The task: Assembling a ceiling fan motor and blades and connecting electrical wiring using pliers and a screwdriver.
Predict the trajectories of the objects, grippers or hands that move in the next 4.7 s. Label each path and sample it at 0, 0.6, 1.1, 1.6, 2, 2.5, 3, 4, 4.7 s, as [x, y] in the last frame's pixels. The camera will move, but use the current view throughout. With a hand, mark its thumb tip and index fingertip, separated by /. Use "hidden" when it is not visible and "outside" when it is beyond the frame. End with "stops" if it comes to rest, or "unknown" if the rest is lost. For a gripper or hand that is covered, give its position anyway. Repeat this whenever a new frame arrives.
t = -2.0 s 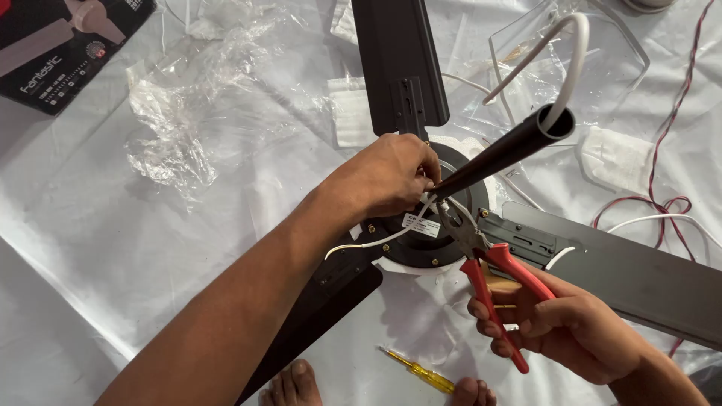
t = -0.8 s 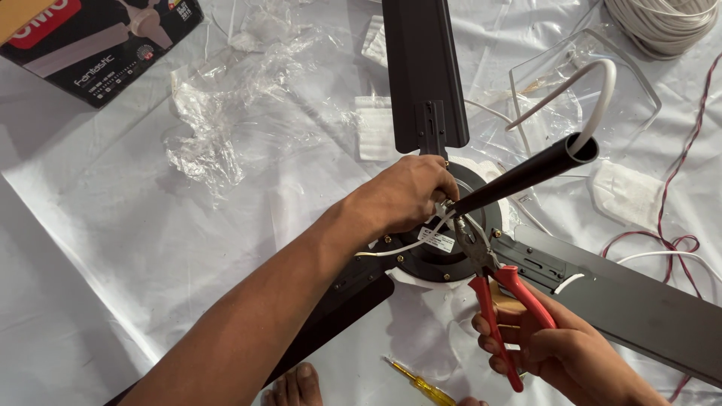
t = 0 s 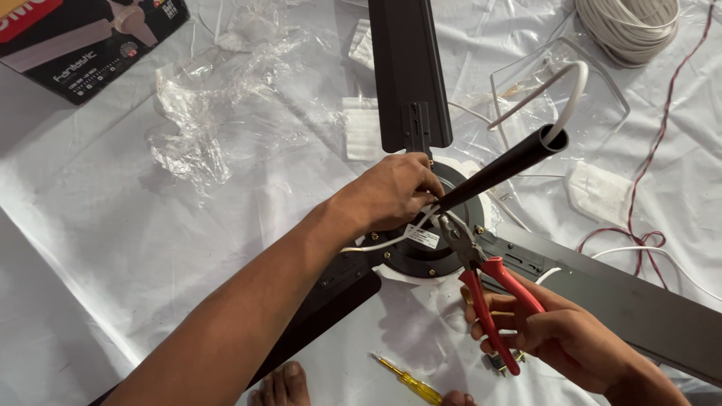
red-handled pliers: [477, 265] [477, 269] [487, 263] [494, 267] [489, 271] [493, 245] [485, 258] [496, 250] [493, 247]
left hand: [432, 200]/[442, 198] [421, 200]/[437, 200] [421, 203]/[438, 203] [418, 203]/[438, 198] [421, 192]/[437, 196] [418, 194]/[435, 196] [420, 196]/[437, 197] [424, 204]/[429, 196] [421, 202]/[428, 198]
right hand: [532, 343]/[477, 276] [535, 343]/[477, 282] [551, 337]/[499, 277] [522, 334]/[503, 263] [522, 341]/[497, 262] [520, 303]/[478, 242] [466, 294]/[506, 254] [490, 276]/[507, 233] [520, 259]/[516, 224]

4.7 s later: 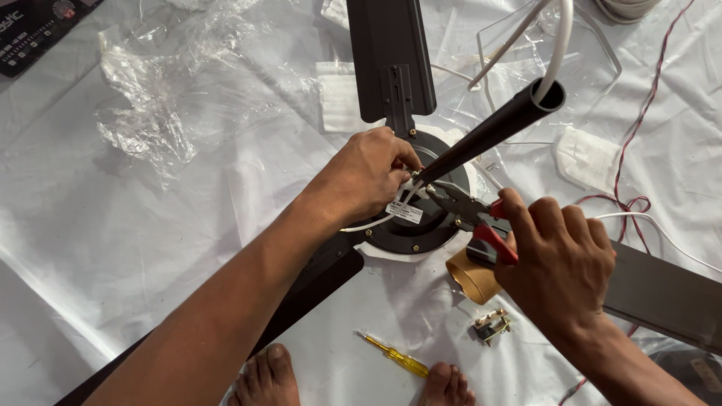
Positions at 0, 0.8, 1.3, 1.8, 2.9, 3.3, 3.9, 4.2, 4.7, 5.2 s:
red-handled pliers: [483, 220] [491, 237] [462, 315] [437, 331] [469, 241] [479, 228] [487, 225] [481, 234] [471, 240] [477, 233]
left hand: [407, 174]/[415, 170] [414, 180]/[420, 174] [404, 179]/[423, 173] [422, 176]/[427, 172] [415, 171]/[421, 165] [413, 172]/[420, 168] [419, 171]/[426, 167] [417, 180]/[429, 169] [419, 180]/[431, 164] [412, 173]/[420, 163]
right hand: [510, 232]/[507, 195] [498, 273]/[512, 224] [483, 345]/[479, 295] [448, 371]/[451, 310] [512, 278]/[462, 249] [530, 250]/[483, 247] [545, 243]/[472, 256] [535, 276]/[466, 277] [514, 287]/[477, 288] [530, 276]/[469, 265]

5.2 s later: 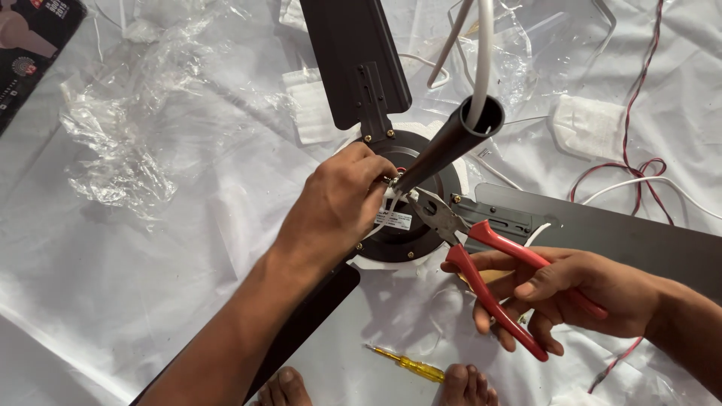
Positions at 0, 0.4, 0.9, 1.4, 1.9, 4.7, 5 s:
red-handled pliers: [466, 240] [467, 234] [462, 232] [468, 227] [474, 233] outside outside
white electrical cable: [379, 227] [379, 227] [379, 227] [379, 227] [379, 227] [589, 58] [522, 91]
left hand: [384, 184]/[392, 172] [378, 185]/[387, 176] [377, 186]/[386, 176] [376, 185]/[389, 175] [381, 184]/[390, 176] [597, 132]/[614, 103] [580, 154]/[604, 123]
right hand: [525, 290]/[464, 273] [528, 277]/[485, 240] [542, 258]/[473, 239] [526, 242]/[481, 284] [497, 272]/[475, 310] [425, 312]/[414, 297] [404, 230]/[398, 216]

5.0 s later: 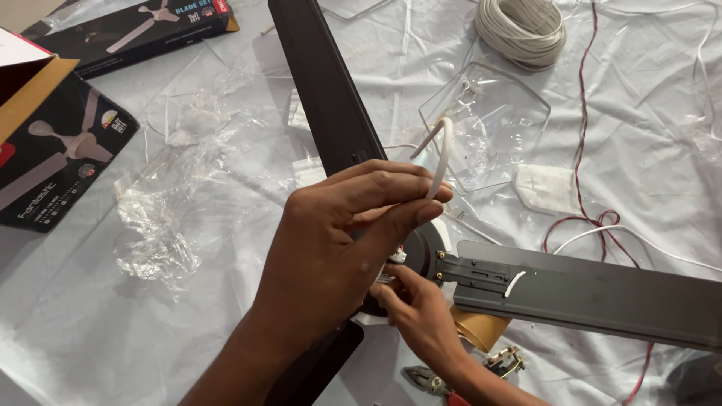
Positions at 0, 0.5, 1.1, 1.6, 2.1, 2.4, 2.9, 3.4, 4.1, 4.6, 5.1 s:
red-handled pliers: [449, 394] [449, 394] [449, 394] [449, 394] [392, 373] [399, 385] [347, 344] [380, 333] [343, 332] [334, 296] [337, 291]
white electrical cable: [441, 171] [375, 292] [389, 294] [384, 297] [368, 287] [368, 287] [370, 289] [370, 291] [368, 290] [377, 293] [376, 294]
left hand: [427, 204]/[442, 188] [425, 191]/[426, 180] [350, 241]/[357, 236] [380, 354]/[376, 352] [386, 334]/[386, 331] [380, 324]/[380, 327] [385, 327]/[386, 330] [382, 328]/[385, 329] [384, 328]/[384, 329] [397, 338]/[395, 341] [400, 346]/[396, 342]
right hand: [378, 285]/[374, 276] [379, 279]/[370, 296] [394, 327]/[379, 327] [413, 364]/[403, 367] outside/[455, 357] outside/[461, 376] [431, 394]/[425, 349] [454, 379]/[451, 348] outside/[414, 353] [420, 336]/[430, 319] [418, 334]/[427, 318]

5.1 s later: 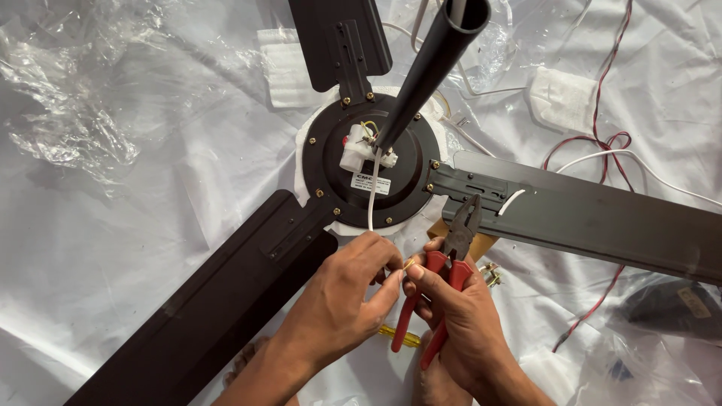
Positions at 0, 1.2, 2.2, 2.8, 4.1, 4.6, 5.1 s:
red-handled pliers: [448, 262] [416, 290] [422, 289] [425, 305] [432, 320] [427, 319] [417, 297]
white electrical cable: [370, 217] [360, 216] [369, 214] [354, 208] [361, 215] [360, 216] [366, 217]
left hand: [401, 279]/[394, 274] [385, 263]/[377, 266] [425, 281]/[380, 277] [398, 258]/[358, 260] [392, 264]/[390, 255] [389, 257]/[386, 258] [389, 262]/[389, 267]
right hand: [418, 265]/[425, 248] [402, 305]/[406, 271] [407, 302]/[408, 276] [429, 324]/[424, 291] [436, 353]/[425, 323] [418, 342]/[406, 314] [405, 319]/[394, 293]

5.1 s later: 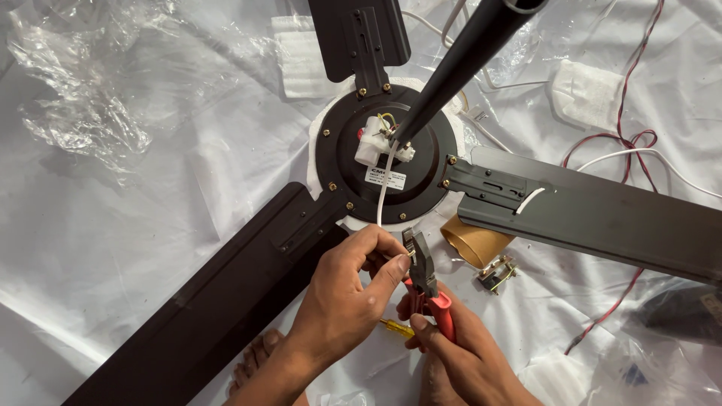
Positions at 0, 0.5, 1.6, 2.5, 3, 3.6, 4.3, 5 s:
red-handled pliers: [430, 294] [428, 294] [434, 303] [455, 290] stops
left hand: [403, 259]/[402, 264] [401, 261]/[395, 267] [412, 262]/[368, 265] [407, 255]/[409, 246] [404, 252]/[402, 241] [406, 250]/[401, 220] [416, 255]/[405, 220] [400, 248]/[400, 242]
right hand: [417, 316]/[406, 288] [417, 313]/[414, 289] [434, 325]/[431, 293] [411, 267]/[407, 252] [415, 260]/[414, 249] stops

